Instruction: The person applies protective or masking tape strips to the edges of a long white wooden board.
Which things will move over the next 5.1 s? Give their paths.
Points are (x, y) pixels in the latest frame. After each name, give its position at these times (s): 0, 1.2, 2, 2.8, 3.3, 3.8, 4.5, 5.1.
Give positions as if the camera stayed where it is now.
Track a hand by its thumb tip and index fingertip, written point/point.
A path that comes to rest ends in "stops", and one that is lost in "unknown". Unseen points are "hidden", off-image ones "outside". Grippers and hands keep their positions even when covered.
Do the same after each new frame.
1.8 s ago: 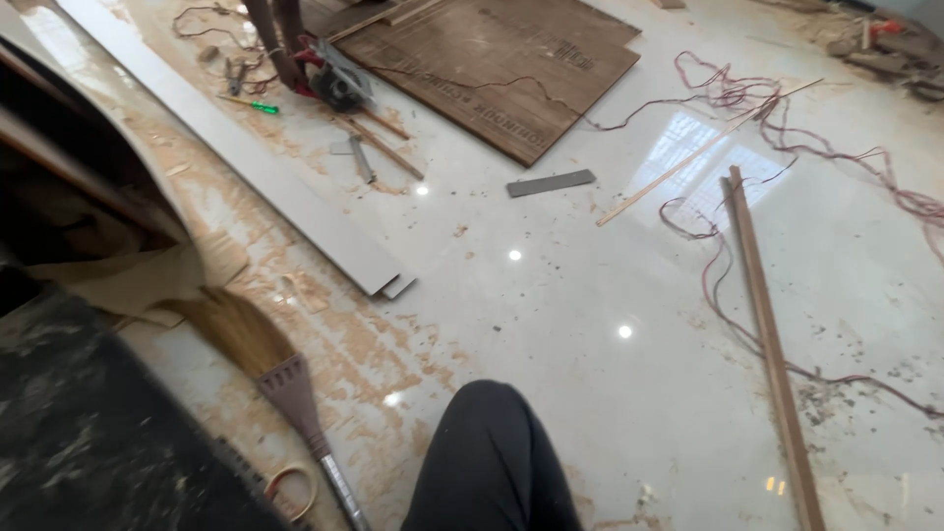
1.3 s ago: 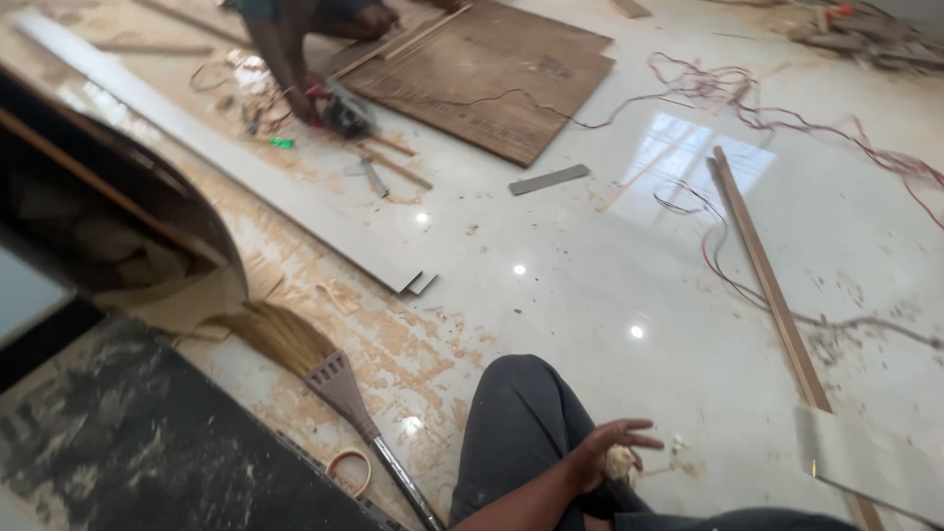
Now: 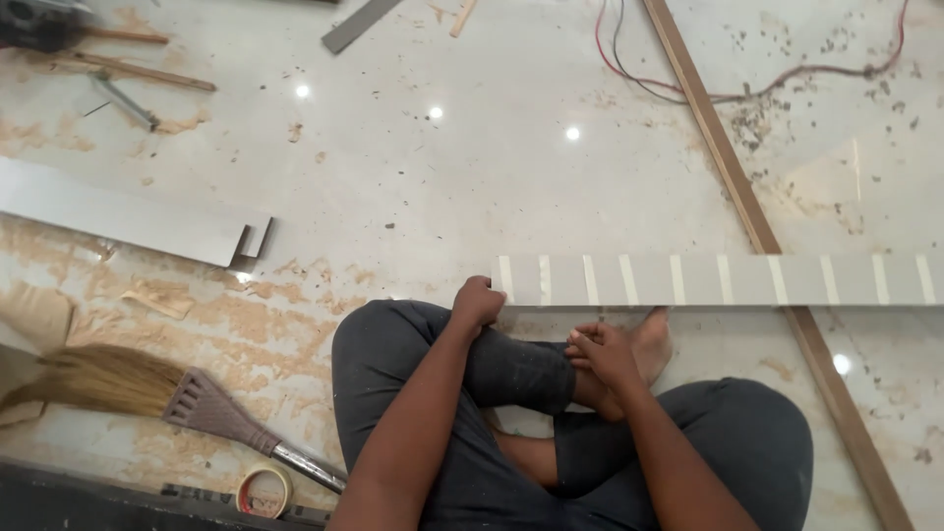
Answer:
long white laminated board: (720, 280) (742, 289) (737, 300) (708, 323) (704, 320) (708, 317) (777, 320) (777, 320)
wad of masking tape strips: (544, 280) (583, 292) (557, 271) (513, 305) (522, 320) (519, 307) (544, 354) hidden
masking tape strip: (506, 276) (506, 276) (506, 276) (506, 276) (537, 320) (538, 314) (574, 368) hidden
left hand: (504, 293)/(495, 285) (563, 318)/(567, 289) (544, 243)/(536, 243) (526, 315)/(507, 288) (534, 331)/(520, 315) (532, 326)/(520, 289) (546, 368)/(549, 356) (528, 343)/(525, 345)
right hand: (575, 333)/(573, 333) (582, 324)/(578, 326) (559, 323)/(562, 315) (530, 301)/(537, 301) (534, 304)/(544, 301) (538, 287)/(541, 292) (575, 352)/(582, 355) (628, 326)/(631, 325)

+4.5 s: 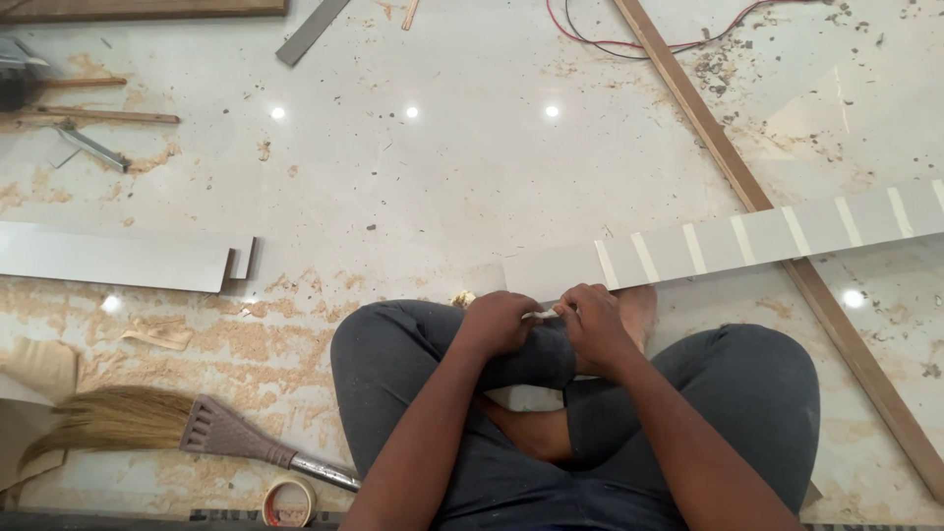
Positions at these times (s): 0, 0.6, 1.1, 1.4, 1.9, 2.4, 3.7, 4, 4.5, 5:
long white laminated board: (723, 243) (723, 243) (741, 236) (732, 237) (731, 237) (747, 229) (794, 209) stops
wad of masking tape strips: (534, 314) hidden hidden hidden (472, 259) (492, 253) (569, 310) (553, 293) (545, 283) (485, 252)
masking tape strip: (606, 264) (606, 264) (608, 254) (609, 248) (611, 238) (618, 291) hidden hidden hidden hidden
left hand: (536, 326)/(538, 315) (518, 307)/(516, 310) (508, 312)/(507, 317) (487, 304)/(485, 306) (478, 255)/(474, 257) (501, 250)/(498, 249) (563, 318)/(565, 304) (562, 293)/(554, 291) (553, 280)/(550, 276) (505, 252)/(491, 251)
right hand: (562, 307)/(569, 308) (613, 275)/(616, 273) (594, 239)/(601, 243) (600, 241)/(607, 242) (619, 246)/(626, 250) (635, 301)/(639, 307) (644, 272)/(641, 275) (645, 273)/(645, 273) (638, 267)/(639, 272) (649, 268)/(649, 269)

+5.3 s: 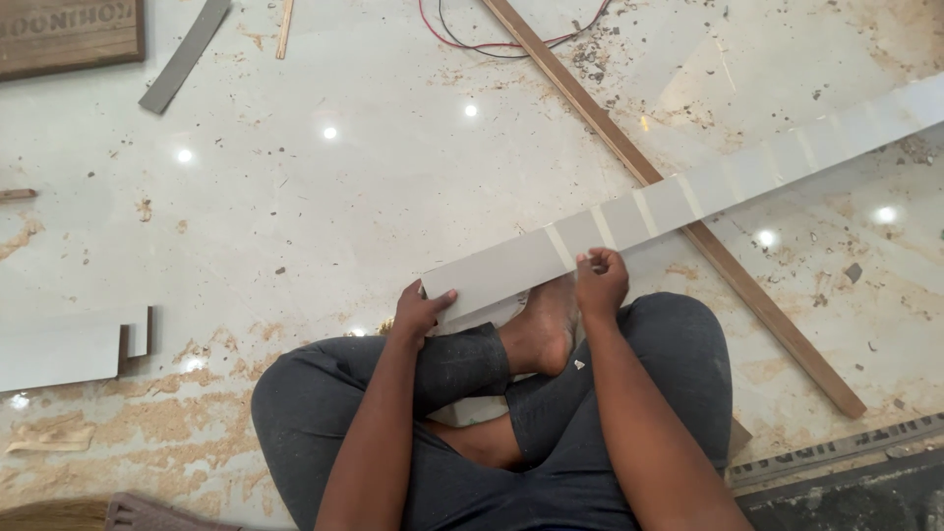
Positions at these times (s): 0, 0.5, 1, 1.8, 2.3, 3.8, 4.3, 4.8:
long white laminated board: (687, 196) (695, 203) (688, 213) (681, 209) (675, 216) (675, 206) (687, 195) (698, 189)
wad of masking tape strips: (424, 285) (441, 294) (435, 308) (430, 304) hidden hidden hidden (520, 325)
masking tape strip: (561, 246) hidden hidden hidden hidden (567, 267) (572, 335) (543, 297)
left hand: (458, 292)/(444, 287) (441, 295)/(441, 292) (459, 310)/(445, 302) (457, 312)/(438, 304) (456, 311)/(438, 301) (441, 289)/(436, 291) (431, 279)/(422, 303) (531, 329)/(523, 322)
right hand: (581, 257)/(589, 256) (580, 269)/(584, 253) (582, 256)/(586, 251) (582, 248)/(577, 243) (573, 245)/(566, 244) (591, 282)/(587, 282) (585, 342)/(584, 342) (572, 302)/(571, 292)

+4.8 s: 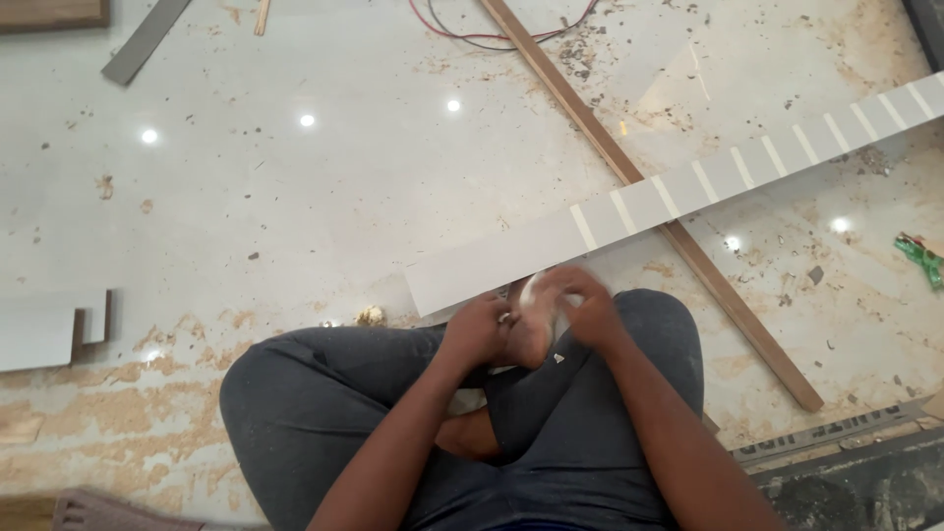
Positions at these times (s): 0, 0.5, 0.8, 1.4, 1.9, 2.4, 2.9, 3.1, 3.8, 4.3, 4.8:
long white laminated board: (679, 192) (679, 192) (679, 192) (716, 165) (709, 170) (709, 170) (709, 170) (709, 170) (709, 170) (698, 179) (659, 180)
wad of masking tape strips: (506, 316) (516, 313) (503, 302) (518, 229) (528, 178) (510, 180) (398, 291) (372, 308) (386, 293) (394, 299) (326, 291)
masking tape strip: (583, 227) (583, 227) (583, 227) (593, 218) (556, 189) (522, 180) hidden hidden hidden hidden hidden
left hand: (517, 320)/(508, 313) (521, 318)/(512, 315) (507, 304)/(506, 309) (569, 265)/(568, 232) (534, 176)/(528, 184) (500, 172)/(498, 183) (379, 282)/(384, 270) (361, 288)/(370, 279) (381, 279)/(382, 268) (394, 288)/(383, 273) (343, 289)/(328, 288)
right hand: (557, 295)/(557, 285) (550, 289)/(545, 286) (597, 254)/(596, 253) (599, 246)/(594, 247) (640, 239)/(633, 239) (622, 240)/(618, 230) (618, 248)/(616, 243) (623, 241)/(617, 240) (615, 245)/(610, 243) (621, 234)/(613, 231) (597, 229)/(594, 217)

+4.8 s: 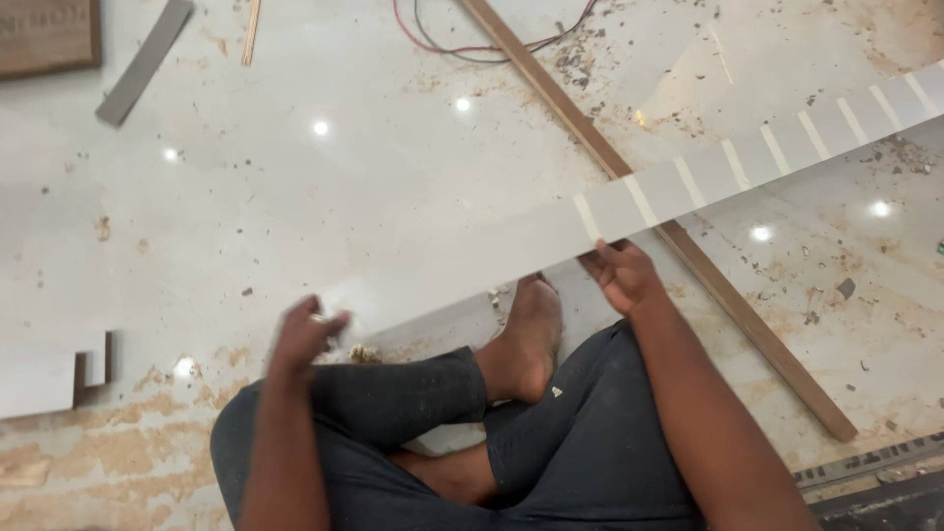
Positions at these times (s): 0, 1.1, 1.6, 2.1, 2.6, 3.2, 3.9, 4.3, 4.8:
long white laminated board: (637, 201) (370, 290) (388, 277) (366, 275) (387, 270) (442, 306) (426, 308) (421, 308) (457, 286)
wad of masking tape strips: (332, 322) (200, 341) (212, 338) (222, 334) (239, 335) (437, 386) (441, 362) (440, 366) (433, 362)
left hand: (348, 319)/(335, 318) (216, 335)/(194, 319) (217, 330)/(200, 317) (202, 331)/(194, 328) (216, 335)/(212, 329) (412, 368)/(427, 360) (424, 347)/(430, 331) (423, 350)/(431, 333) (420, 348)/(424, 330)
right hand: (601, 244)/(597, 231) (485, 298)/(498, 268) (454, 258)/(454, 256) (456, 272)/(460, 277) (453, 274)/(463, 282) (449, 285)/(454, 289) (445, 283)/(452, 287) (440, 285)/(451, 288) (454, 267)/(458, 270)

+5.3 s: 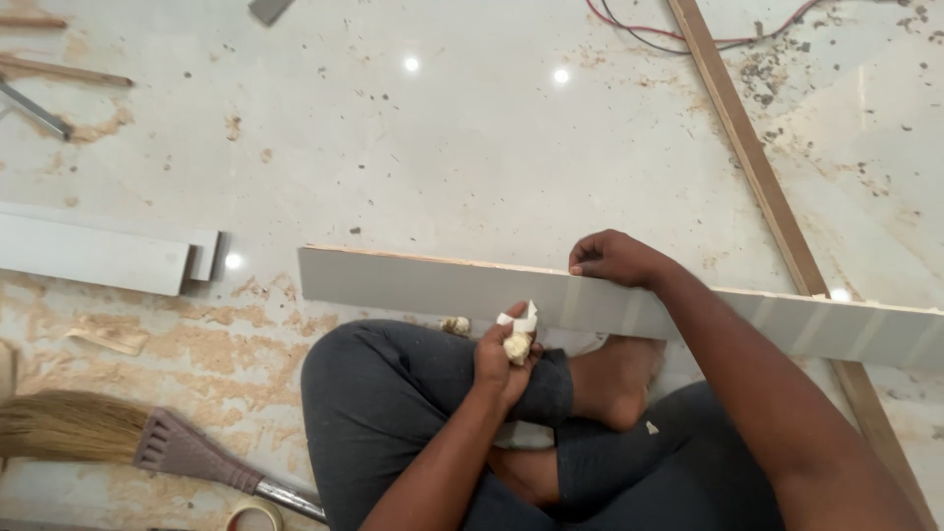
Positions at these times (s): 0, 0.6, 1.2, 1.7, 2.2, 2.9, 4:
wad of masking tape strips: (518, 336) (528, 330) (533, 327) (532, 326) (534, 321) (528, 327) (522, 326)
left hand: (509, 324)/(522, 305) (516, 315)/(525, 309) (520, 312)/(532, 304) (521, 311)/(533, 301) (524, 312)/(537, 296) (519, 311)/(531, 297) (525, 305)/(530, 286)
right hand: (574, 274)/(574, 274) (590, 304)/(578, 301) (583, 291)/(577, 290) (601, 285)/(597, 282) (566, 253)/(565, 247) (589, 277)/(579, 275) (605, 348)/(619, 363)

